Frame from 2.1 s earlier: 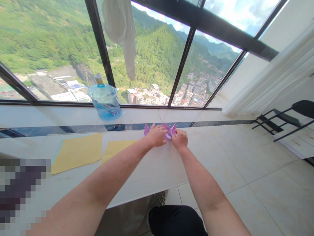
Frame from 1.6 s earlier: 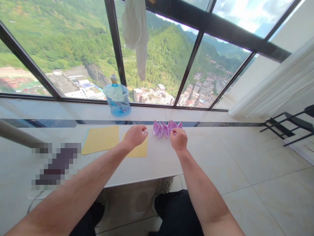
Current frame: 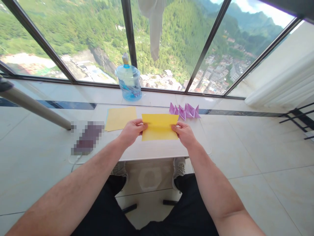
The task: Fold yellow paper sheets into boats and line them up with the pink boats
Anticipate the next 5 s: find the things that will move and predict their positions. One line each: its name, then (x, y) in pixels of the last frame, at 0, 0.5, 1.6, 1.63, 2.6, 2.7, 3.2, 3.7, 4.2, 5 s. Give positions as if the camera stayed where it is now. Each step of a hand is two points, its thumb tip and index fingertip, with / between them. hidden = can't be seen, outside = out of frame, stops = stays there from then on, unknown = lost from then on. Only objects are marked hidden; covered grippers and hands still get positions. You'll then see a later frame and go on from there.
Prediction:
yellow paper sheet: (160, 127) (158, 127) (157, 122) (157, 122) (159, 140) (159, 140) (158, 138) (162, 130) (166, 125) (151, 135)
left hand: (151, 126)/(151, 124) (147, 126)/(146, 122) (147, 121)/(146, 123) (147, 121)/(146, 123) (152, 124)/(149, 127) (151, 123)/(149, 127) (154, 126)/(151, 130) (157, 135)/(156, 135) (152, 145)/(153, 145) (147, 130)/(146, 133)
right hand: (172, 126)/(171, 126) (171, 129)/(170, 122) (168, 124)/(169, 125) (168, 124)/(169, 125) (159, 123)/(160, 126) (158, 123)/(160, 126) (159, 120)/(161, 124) (169, 114)/(170, 119) (176, 111)/(176, 115) (157, 125)/(155, 117)

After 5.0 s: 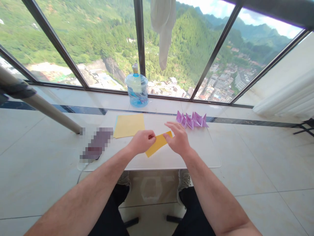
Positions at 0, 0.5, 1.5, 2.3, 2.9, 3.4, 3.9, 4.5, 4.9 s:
left hand: (155, 138)/(154, 142) (157, 137)/(157, 142) (149, 133)/(147, 137) (151, 138)/(150, 141) (157, 144)/(162, 144) (158, 145)/(161, 143) (158, 145)/(162, 142) (157, 144)/(163, 142) (158, 144)/(163, 144)
right hand: (165, 133)/(164, 126) (162, 138)/(162, 142) (166, 135)/(166, 130) (164, 138)/(164, 139) (166, 140)/(166, 139) (166, 143)/(161, 142) (165, 146)/(161, 145) stops

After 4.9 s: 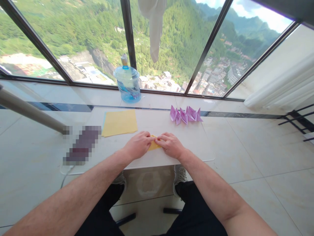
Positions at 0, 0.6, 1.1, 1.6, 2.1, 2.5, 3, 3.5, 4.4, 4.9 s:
left hand: (151, 142)/(156, 141) (153, 144)/(154, 143) (153, 144)/(155, 142) (152, 143)/(155, 142) (153, 144)/(156, 141) (152, 144)/(152, 142) (154, 146)/(157, 141) (153, 146)/(156, 142) (154, 146)/(153, 147) (154, 153)/(157, 151)
right hand: (159, 143)/(155, 142) (162, 145)/(156, 144) (168, 146)/(165, 148) (158, 141)/(156, 139) (157, 142)/(156, 136) (173, 144)/(175, 147) (158, 147)/(156, 141) (150, 162)/(153, 151) (167, 147)/(166, 150) (169, 142)/(166, 143)

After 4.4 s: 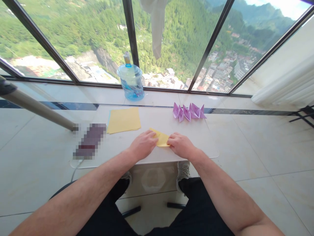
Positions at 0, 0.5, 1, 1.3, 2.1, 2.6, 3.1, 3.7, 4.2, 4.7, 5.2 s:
left hand: (157, 143)/(156, 144) (156, 149)/(160, 148) (156, 151)/(160, 150) (156, 154)/(161, 150) (157, 153)/(164, 145) stops
right hand: (169, 144)/(168, 147) (171, 139)/(169, 140) (167, 135)/(166, 137) (167, 135)/(166, 137) (168, 135)/(167, 137) (168, 135)/(167, 137) (168, 136)/(167, 138) (169, 137)/(167, 139) (170, 138)/(171, 136) (172, 136)/(174, 136) (167, 138)/(167, 137)

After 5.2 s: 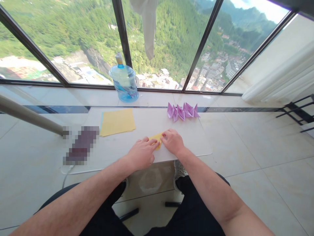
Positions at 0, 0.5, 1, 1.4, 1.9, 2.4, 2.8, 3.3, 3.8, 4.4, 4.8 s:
yellow paper sheet: (156, 140) (157, 140) (157, 139) (154, 140) (153, 144) (152, 146) stops
left hand: (152, 155)/(160, 144) (150, 153)/(159, 147) (152, 149)/(158, 145) (148, 140)/(150, 133) (147, 143)/(149, 140) (146, 139)/(149, 141) (147, 141)/(150, 142) (148, 146)/(149, 148) (145, 142)/(150, 144) (145, 144)/(153, 144) (147, 145)/(152, 145)
right hand: (162, 138)/(162, 137) (158, 147)/(163, 136) (164, 132)/(164, 130) (160, 140)/(159, 135) (159, 142)/(157, 139) (158, 139)/(156, 140) (157, 140)/(155, 142) (159, 143)/(158, 144) (160, 140)/(158, 142) (161, 143)/(158, 143) (161, 144)/(158, 143)

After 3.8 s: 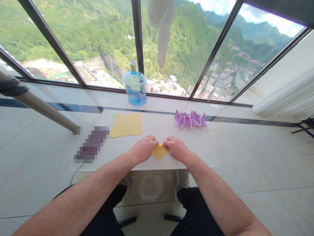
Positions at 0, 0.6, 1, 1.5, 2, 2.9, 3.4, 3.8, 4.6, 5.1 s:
yellow paper sheet: (159, 151) (160, 152) (159, 152) (160, 153) (161, 152) (162, 151) (159, 151) (163, 152) (161, 136) (159, 149)
left hand: (151, 147)/(156, 149) (151, 148)/(159, 149) (153, 150)/(158, 150) (155, 151)/(158, 151) (155, 154)/(157, 151) (151, 156)/(153, 147) (151, 150)/(148, 146) (165, 161)/(162, 150) (155, 134)/(161, 132) (157, 142)/(155, 139)
right hand: (166, 146)/(164, 147) (167, 149)/(163, 149) (166, 150)/(164, 149) (165, 151)/(163, 150) (168, 152)/(165, 149) (177, 153)/(173, 147) (171, 144)/(169, 143) (166, 144)/(164, 143) (162, 138)/(163, 134) (163, 146)/(164, 147)

